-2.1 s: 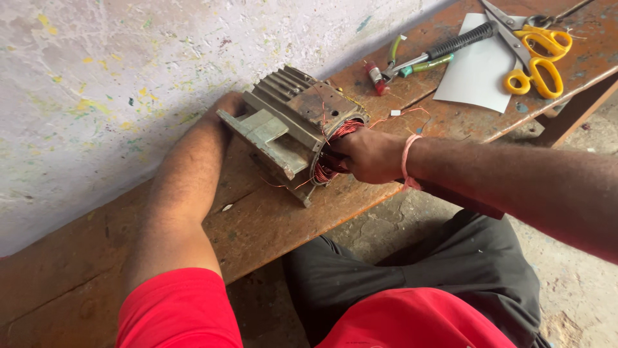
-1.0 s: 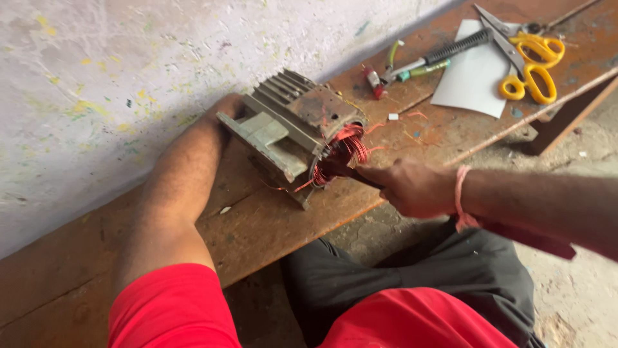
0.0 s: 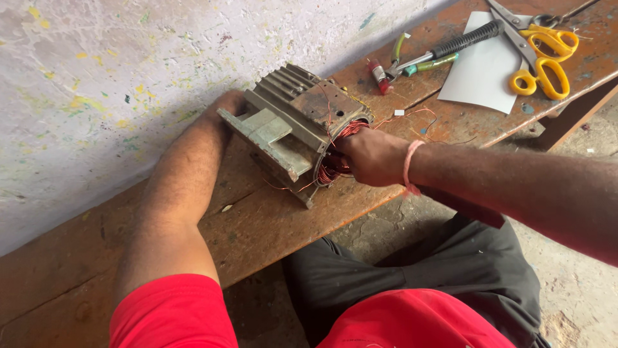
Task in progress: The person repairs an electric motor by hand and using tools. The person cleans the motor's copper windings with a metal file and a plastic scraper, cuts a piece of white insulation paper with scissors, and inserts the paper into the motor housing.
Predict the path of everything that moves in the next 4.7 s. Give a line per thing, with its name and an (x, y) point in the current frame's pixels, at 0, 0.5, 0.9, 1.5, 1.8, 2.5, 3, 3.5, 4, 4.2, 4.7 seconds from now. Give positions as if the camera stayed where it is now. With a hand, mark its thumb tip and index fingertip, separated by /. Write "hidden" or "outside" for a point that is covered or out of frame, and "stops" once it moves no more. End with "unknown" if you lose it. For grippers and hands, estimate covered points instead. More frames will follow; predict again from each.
long dark flat metal file: (430, 193) (424, 193) (471, 227) (465, 211) (476, 217) (437, 198) (434, 192) (464, 199) (465, 193) (443, 197) (413, 186)
left hand: (256, 94)/(264, 98) (255, 93)/(263, 97) (254, 96)/(261, 101) (267, 207)/(269, 210) (363, 209)/(334, 162) (350, 201)/(326, 168) (355, 199)/(319, 166) (354, 201)/(318, 164) (347, 199)/(324, 167) stops
right hand: (345, 160)/(342, 157) (351, 165)/(347, 164) (393, 190)/(354, 163) (391, 191)/(354, 164) (399, 199)/(358, 168) (371, 177)/(339, 151) (371, 183)/(336, 163) (393, 199)/(356, 169) (396, 184)/(358, 156) (377, 182)/(340, 159) (344, 175)/(330, 170)

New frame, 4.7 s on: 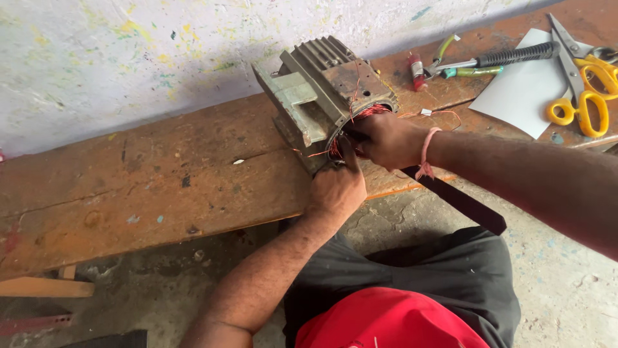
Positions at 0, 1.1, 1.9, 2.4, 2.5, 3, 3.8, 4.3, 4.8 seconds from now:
long dark flat metal file: (420, 175) (449, 191) (421, 169) (436, 188) (434, 193) (453, 202) (446, 182) (446, 186) (458, 197)
left hand: (353, 176)/(337, 139) (352, 170)/(340, 138) (353, 172)/(343, 140) (352, 175)/(337, 136) (351, 176)/(336, 137) (358, 171)/(337, 127) (349, 168)/(338, 135) (349, 168)/(337, 134) (350, 168)/(338, 126)
right hand: (358, 148)/(346, 141) (394, 162)/(370, 130) (362, 144)/(347, 134) (381, 156)/(354, 132) (385, 166)/(358, 135) (396, 178)/(364, 143) (388, 157)/(360, 127) (386, 159)/(361, 140) (407, 180)/(375, 148)

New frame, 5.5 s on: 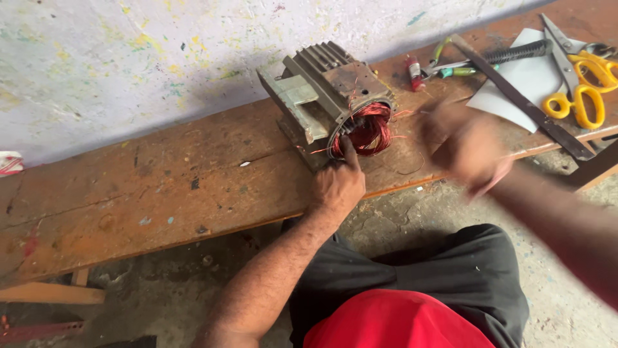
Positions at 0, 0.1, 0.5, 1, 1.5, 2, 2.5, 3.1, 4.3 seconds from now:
white insulation paper sheet: (517, 85) (517, 85) (517, 85) (517, 85) (517, 85) (517, 85) (517, 85) (517, 85) (481, 75)
left hand: (352, 168)/(340, 137) (355, 169)/(340, 137) (357, 174)/(342, 145) (254, 124)/(262, 132) (295, 76)/(299, 79) (292, 72)/(308, 67) (303, 80)/(310, 78) (287, 81)/(287, 86) (315, 219)/(316, 213)
right hand: (430, 126)/(422, 118) (379, 181)/(364, 151) (361, 180)/(341, 133) (351, 171)/(342, 129) (355, 163)/(345, 126) (362, 158)/(343, 132) (362, 164)/(349, 142) (355, 166)/(346, 141) (501, 81)/(506, 73)

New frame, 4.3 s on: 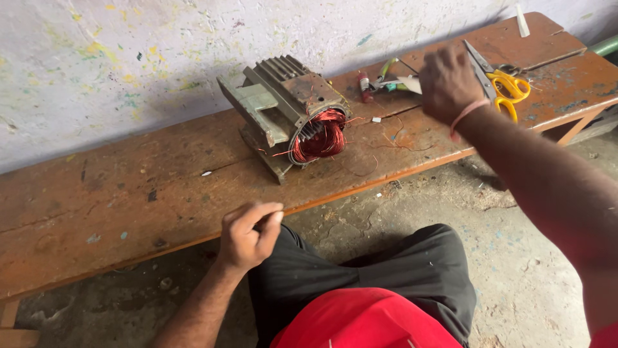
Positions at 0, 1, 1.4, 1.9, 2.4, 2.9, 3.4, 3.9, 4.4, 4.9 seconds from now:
white insulation paper sheet: (417, 85) (287, 82) (352, 50) (342, 42) (410, 67) (401, 37) (433, 36) outside (413, 8) (415, 14)
yellow-handled scissors: (490, 90) (479, 82) (523, 87) (549, 99) (474, 98) (443, 90) (457, 83) (376, 148) (363, 131) (364, 130)
left hand: (275, 210)/(276, 205) (265, 131)/(268, 110) (298, 97)/(272, 67) (263, 76)/(268, 58) (306, 75)/(308, 76) (300, 76)/(307, 85) (366, 108)/(364, 115) (306, 36)/(302, 18) (327, 50)/(321, 28) (328, 56)/(323, 28)
right hand: (431, 87)/(434, 80) (474, 107)/(487, 100) (527, 102)/(531, 92) (561, 108)/(558, 101) (453, 141)/(448, 107) (427, 129)/(422, 79) (415, 97)/(435, 48) (380, 200)/(364, 153) (362, 193)/(354, 140) (361, 191)/(356, 142)

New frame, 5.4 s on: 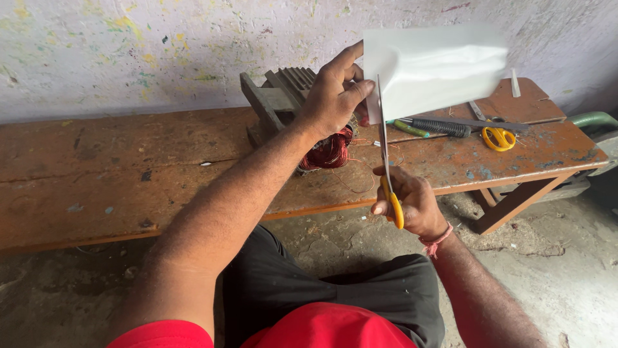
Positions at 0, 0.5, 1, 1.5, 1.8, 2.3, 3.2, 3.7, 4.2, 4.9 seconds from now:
white insulation paper sheet: (436, 70) (451, 64) (446, 77) (446, 65) (447, 89) (451, 82) (450, 101) (453, 92) hidden hidden
yellow-handled scissors: (385, 157) (386, 161) (384, 162) (384, 162) (389, 160) (388, 163) (425, 149) (435, 163) (418, 187) (395, 182)
narrow white paper strip: hidden hidden hidden hidden hidden hidden (421, 117) (401, 130) (377, 133) (376, 123)
left hand: (367, 86)/(366, 43) (373, 87)/(366, 45) (372, 95)/(363, 53) (370, 96)/(361, 55) (375, 113)/(365, 65) (372, 95)/(374, 59) (414, 90)/(407, 70) (408, 108)/(406, 98) (380, 101)/(376, 106) (375, 118)/(372, 125)
right hand: (374, 209)/(374, 171) (394, 212)/(370, 175) (386, 213)/(372, 176) (372, 213)/(374, 179) (377, 206)/(378, 170) (375, 210)/(379, 177) (410, 174)/(416, 159) (438, 206)/(419, 170) (436, 238)/(398, 196) (390, 242)/(389, 196)

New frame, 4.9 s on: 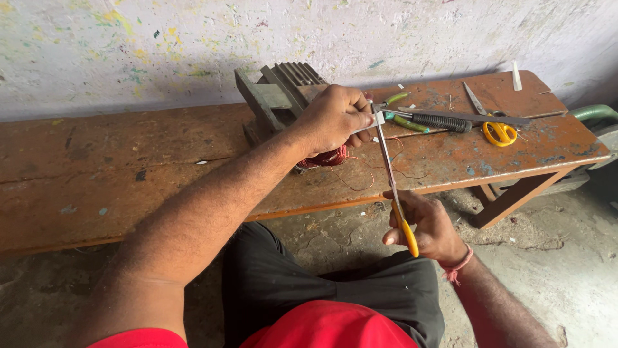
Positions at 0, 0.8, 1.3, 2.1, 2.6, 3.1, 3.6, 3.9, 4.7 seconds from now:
yellow-handled scissors: (391, 181) (388, 185) (455, 127) (431, 140) stops
narrow white paper strip: (372, 121) (366, 127) (321, 158) (340, 172) (328, 212) (329, 198) (329, 183) (330, 174) hidden
left hand: (370, 116)/(368, 122) (363, 124)/(360, 130) (320, 156)/(322, 157) (326, 175)/(320, 157) (330, 212)/(324, 213) (320, 208)/(315, 200) (311, 190)/(317, 193) (323, 183)/(318, 173) (318, 191)/(321, 191)
right hand: (386, 242)/(385, 194) (379, 243)/(384, 201) (431, 158)/(462, 142) (411, 155)/(418, 147) (334, 225)/(332, 206) (336, 208)/(329, 196) (336, 193)/(329, 191) (340, 177)/(334, 167) (341, 201)/(342, 196)

